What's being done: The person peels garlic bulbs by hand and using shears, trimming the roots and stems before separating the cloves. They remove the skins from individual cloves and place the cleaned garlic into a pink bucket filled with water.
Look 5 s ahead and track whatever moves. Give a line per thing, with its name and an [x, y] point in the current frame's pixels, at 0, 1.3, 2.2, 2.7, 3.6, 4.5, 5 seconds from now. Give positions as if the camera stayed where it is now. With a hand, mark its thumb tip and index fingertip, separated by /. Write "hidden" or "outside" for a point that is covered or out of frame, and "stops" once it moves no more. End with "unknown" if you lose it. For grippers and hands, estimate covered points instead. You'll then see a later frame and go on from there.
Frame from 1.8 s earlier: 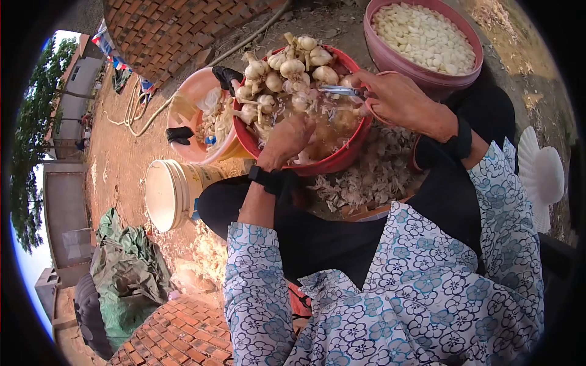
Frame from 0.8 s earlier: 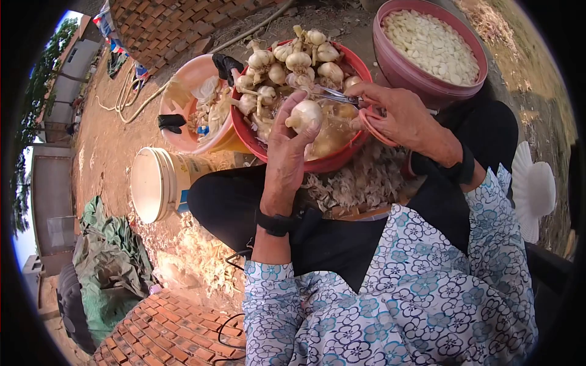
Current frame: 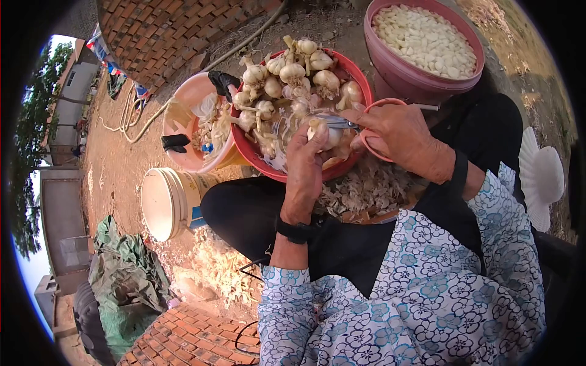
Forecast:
scissors with orange-pink handles: [357, 125] [373, 122] [373, 135] [387, 130] [370, 129] [385, 108] [366, 125]
white garlic bulb: [324, 133] [337, 122] [340, 130] [342, 128] [345, 133] [352, 124] [330, 140]
left hand: [328, 128]/[331, 117] [344, 127]/[325, 103] [350, 136]/[335, 114] [346, 137]/[333, 109] [358, 127]/[348, 114] [354, 131]/[340, 106] [306, 118]/[325, 117]
right hand: [362, 137]/[346, 112] [380, 133]/[369, 110] [370, 143]/[361, 129] [383, 110]/[373, 138] [378, 137]/[366, 118] [368, 114]/[364, 119] [351, 136]/[352, 130]

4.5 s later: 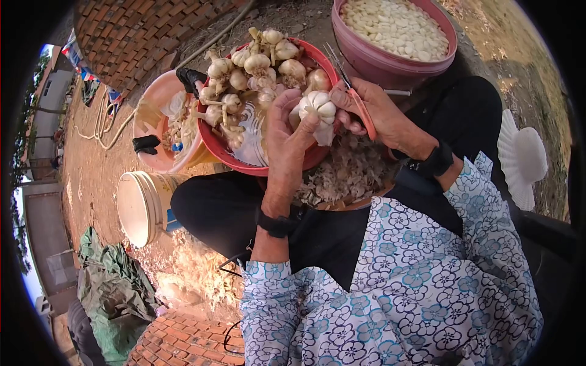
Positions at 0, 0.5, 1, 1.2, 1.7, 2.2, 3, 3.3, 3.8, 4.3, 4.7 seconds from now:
scissors with orange-pink handles: [351, 90] [332, 109] [335, 136] [333, 138] [324, 132] [326, 121] [334, 112] [347, 110] [340, 125] [348, 108] [345, 100]
white garlic bulb: [317, 109] [295, 128] [279, 131] [287, 129] [279, 135] [303, 128] [293, 133] [314, 157] [313, 140] [309, 142] [317, 144]
garlic clove: hidden hidden hidden hidden hidden hidden [316, 122] [329, 120] [311, 109] [295, 106] [313, 108]
left hand: [318, 115]/[303, 91] [269, 107]/[289, 105] [242, 106]/[275, 109] [251, 109]/[278, 111] [248, 108]/[268, 112] [272, 103]/[299, 117] [268, 104]/[286, 114] [328, 124]/[334, 112] [312, 116]/[305, 102] [299, 107]/[304, 100] [314, 111]/[311, 99]
right hand: [332, 97]/[329, 102] [316, 121]/[317, 116] [330, 163]/[333, 142] [327, 165]/[329, 138] [334, 142]/[320, 126] [311, 132]/[314, 125] [317, 127]/[318, 128] [336, 123]/[324, 123] [327, 143]/[322, 114] [337, 114]/[342, 143] [328, 107]/[323, 111]

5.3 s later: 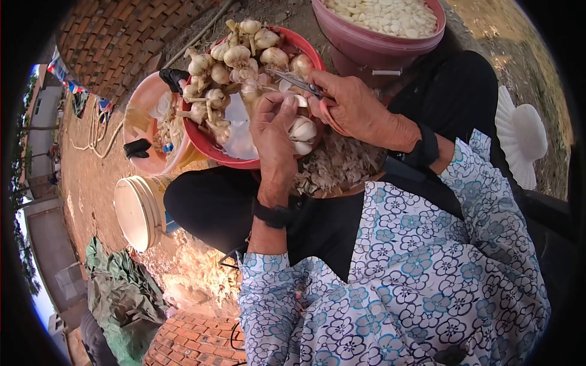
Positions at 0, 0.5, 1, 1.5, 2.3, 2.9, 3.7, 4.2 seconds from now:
scissors with orange-pink handles: [319, 92] [324, 89] [329, 120] [317, 97] outside [311, 100] [327, 78] [337, 76]
white garlic bulb: [302, 135] [311, 140] [287, 132] [304, 139] [281, 108] [289, 103] [277, 120] [301, 129]
garlic clove: [299, 101] [302, 98] [293, 97] [284, 96] hidden hidden hidden hidden
left hand: [287, 97]/[289, 95] [306, 95]/[304, 86] [273, 94]/[291, 95] [300, 93]/[297, 77] [242, 82]/[277, 75] [253, 82]/[289, 89] [249, 91]/[266, 90] [303, 93]/[303, 84]
right hand: [315, 97]/[310, 85] [317, 96]/[320, 94] [320, 135]/[317, 135] [317, 108]/[302, 91] [370, 5]/outside [293, 114]/[309, 96] [309, 87]/[297, 90] [314, 85]/[313, 77]

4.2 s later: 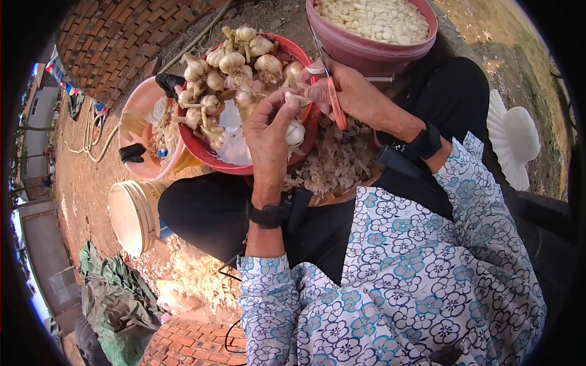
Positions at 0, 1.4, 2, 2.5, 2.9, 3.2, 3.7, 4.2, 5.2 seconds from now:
scissors with orange-pink handles: [330, 83] [324, 87] [336, 74] [337, 74] [324, 96] [398, 4] [310, 101] [306, 126] [329, 81]
white garlic bulb: [294, 135] hidden [295, 133] [302, 133] [313, 138] [306, 123] [289, 104] [290, 130] [304, 133]
garlic clove: [296, 99] [303, 100] [301, 100] [300, 100] [313, 110] hidden hidden hidden hidden
left hand: [296, 99]/[296, 90] [304, 97]/[299, 100] [271, 92]/[289, 92] [284, 91]/[308, 89] [291, 92]/[312, 90] [278, 87]/[314, 86] [268, 95]/[281, 85] [269, 96]/[284, 107] [311, 104]/[308, 89]
right hand: [307, 92]/[306, 84] [314, 98]/[309, 78] [321, 101]/[317, 90] [324, 87]/[314, 63] [323, 108]/[308, 91] [393, 4]/outside [295, 120]/[309, 93] [308, 139]/[306, 116] [310, 89]/[300, 81]

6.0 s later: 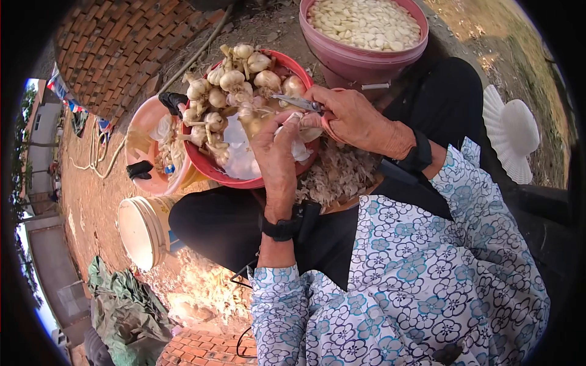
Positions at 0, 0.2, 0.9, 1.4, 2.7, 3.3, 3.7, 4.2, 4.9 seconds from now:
scissors with orange-pink handles: [320, 108] [317, 113] [333, 87] [351, 82] [301, 129] [313, 121] [324, 96] [323, 107] [327, 113]
white garlic bulb: [301, 146] [303, 143] [302, 145] [292, 146] [286, 139] [282, 142] [289, 145] [294, 148] [296, 149]
garlic clove: [294, 119] [290, 122] [300, 117] [281, 117] hidden hidden hidden hidden hidden
garlic clove: hidden hidden hidden hidden hidden [295, 129] [304, 105] [292, 117] [297, 119]
left hand: [292, 121]/[293, 113] [292, 118]/[293, 116] [306, 123]/[303, 106] [269, 121]/[282, 94] [258, 117]/[275, 106] [253, 118]/[270, 121] [271, 113]/[271, 105] [291, 119]/[291, 115] [288, 115]/[292, 107]
right hand: [309, 120]/[311, 105] [314, 119]/[309, 105] [310, 92]/[309, 98] [328, 90]/[319, 86] [293, 148]/[300, 123] [293, 136]/[291, 128] [313, 104]/[298, 110] [303, 118]/[305, 108] [303, 117]/[305, 120]

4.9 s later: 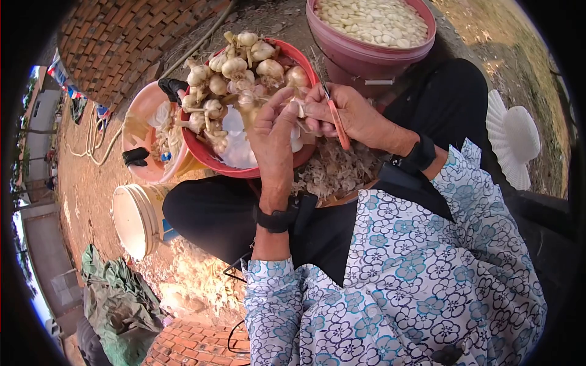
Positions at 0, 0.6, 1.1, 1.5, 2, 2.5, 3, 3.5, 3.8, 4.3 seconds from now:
scissors with orange-pink handles: [331, 103] [322, 100] [346, 77] [344, 81] [332, 97] [332, 91] [332, 92] [378, 17] [308, 115] [310, 130]
white garlic bulb: [298, 138] [308, 140] [306, 141] [292, 142] [308, 144] [320, 137] [319, 144] [289, 118] stops
garlic clove: [299, 108] [298, 108] [302, 107] [287, 105] [306, 112] [317, 110] [308, 100] hidden hidden hidden
left hand: [291, 103]/[295, 95] [300, 107]/[306, 104] [294, 105]/[303, 91] [278, 107]/[291, 88] [296, 105]/[303, 94] [311, 106]/[316, 91] [313, 112]/[301, 86] [257, 103]/[276, 93] [258, 102]/[280, 98] [260, 103]/[282, 109]
right hand: [306, 106]/[308, 109] [320, 99]/[319, 92] [323, 89]/[320, 93] [324, 92]/[317, 76] [315, 111]/[317, 113] [313, 100]/[310, 104] [316, 102]/[313, 97] [359, 31]/[355, 19] [299, 136]/[305, 106] [301, 149]/[305, 120]

